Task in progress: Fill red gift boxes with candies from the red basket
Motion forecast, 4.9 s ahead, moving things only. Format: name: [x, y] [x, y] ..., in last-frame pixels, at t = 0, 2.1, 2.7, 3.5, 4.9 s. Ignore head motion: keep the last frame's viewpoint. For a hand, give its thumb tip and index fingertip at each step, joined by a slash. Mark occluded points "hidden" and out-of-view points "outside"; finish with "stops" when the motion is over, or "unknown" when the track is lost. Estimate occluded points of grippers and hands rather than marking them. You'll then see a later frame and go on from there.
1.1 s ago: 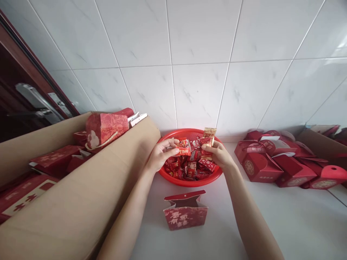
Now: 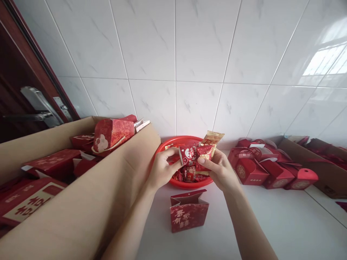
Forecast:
gold snack packet: [211, 144] [211, 179] [235, 159] [240, 148] [190, 190]
bunch of red candy packets: [203, 152] [206, 184] [229, 164] [236, 155] [191, 199]
left hand: [189, 160]/[190, 151] [188, 216]/[196, 192] [182, 161]/[176, 160] [198, 168]/[190, 160] [179, 212]/[186, 200]
right hand: [199, 158]/[197, 152] [205, 197]/[199, 184] [225, 175]/[224, 170] [229, 165]/[230, 161] [198, 200]/[198, 192]

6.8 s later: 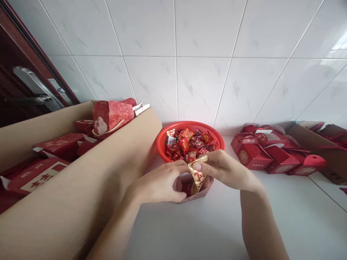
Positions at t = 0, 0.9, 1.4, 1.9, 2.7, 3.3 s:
gold snack packet: [197, 174] [189, 181] hidden hidden hidden hidden
left hand: [186, 194]/[194, 181] [183, 185]/[191, 177] [183, 181]/[189, 179] [182, 184]/[189, 181] [183, 171]/[192, 161] [184, 164]/[189, 163]
right hand: [192, 171]/[201, 178] [192, 176]/[189, 182] [189, 185]/[194, 189] unknown

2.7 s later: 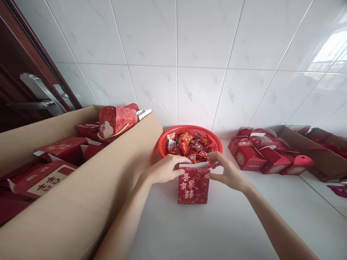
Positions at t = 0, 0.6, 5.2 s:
red floral gift bag: [194, 185] [197, 187] [321, 178]
left hand: [185, 171]/[193, 162] [187, 165]/[191, 164] [215, 206]/[223, 215]
right hand: [205, 175]/[206, 160] [210, 166]/[205, 164] unknown

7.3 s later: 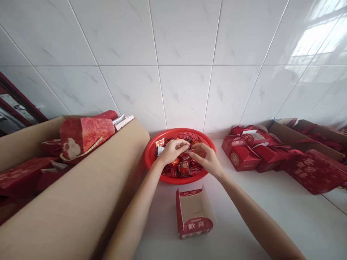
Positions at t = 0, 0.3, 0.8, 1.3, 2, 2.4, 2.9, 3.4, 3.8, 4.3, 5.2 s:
handful of small wrapped candies: [191, 150] [188, 150] [190, 150] [194, 146] [196, 146] [197, 145] [195, 145] [196, 145] [193, 145] [192, 146] [196, 146]
left hand: [190, 146]/[190, 147] [187, 145]/[187, 146] [188, 149]/[188, 147] [188, 154]/[191, 152] [181, 162]/[180, 164] [189, 166]/[194, 168] [189, 176]/[200, 169] [191, 170]/[197, 169] [184, 143]/[189, 137] [187, 148]/[189, 140] [181, 150]/[182, 149]
right hand: [190, 153]/[192, 151] [188, 153]/[189, 149] [189, 152]/[190, 149] [193, 145]/[199, 152] [195, 146]/[203, 150] [197, 145]/[202, 146] [196, 146]/[202, 146] [196, 145]/[201, 146] [195, 143]/[196, 143] [194, 145]/[194, 141] [194, 148]/[199, 146]

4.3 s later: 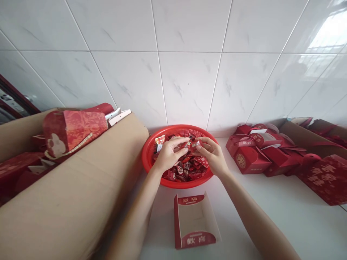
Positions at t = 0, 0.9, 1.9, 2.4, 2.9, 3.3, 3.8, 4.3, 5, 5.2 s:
left hand: [188, 148]/[191, 139] [181, 150]/[183, 148] [191, 145]/[189, 148] [194, 145]/[191, 149] unknown
right hand: [197, 145]/[196, 141] [196, 148]/[201, 147] [202, 145]/[204, 144] [196, 146]/[199, 144] [198, 146]/[200, 144] [202, 145]/[201, 144] [201, 146]/[201, 144] stops

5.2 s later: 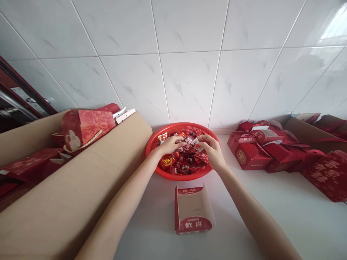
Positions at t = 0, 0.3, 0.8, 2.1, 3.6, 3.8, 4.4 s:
left hand: [189, 145]/[185, 147] [187, 142]/[185, 144] [191, 141]/[196, 137] [186, 148]/[185, 147] [186, 162]/[193, 163] [186, 165]/[193, 161] [181, 165]/[187, 166]

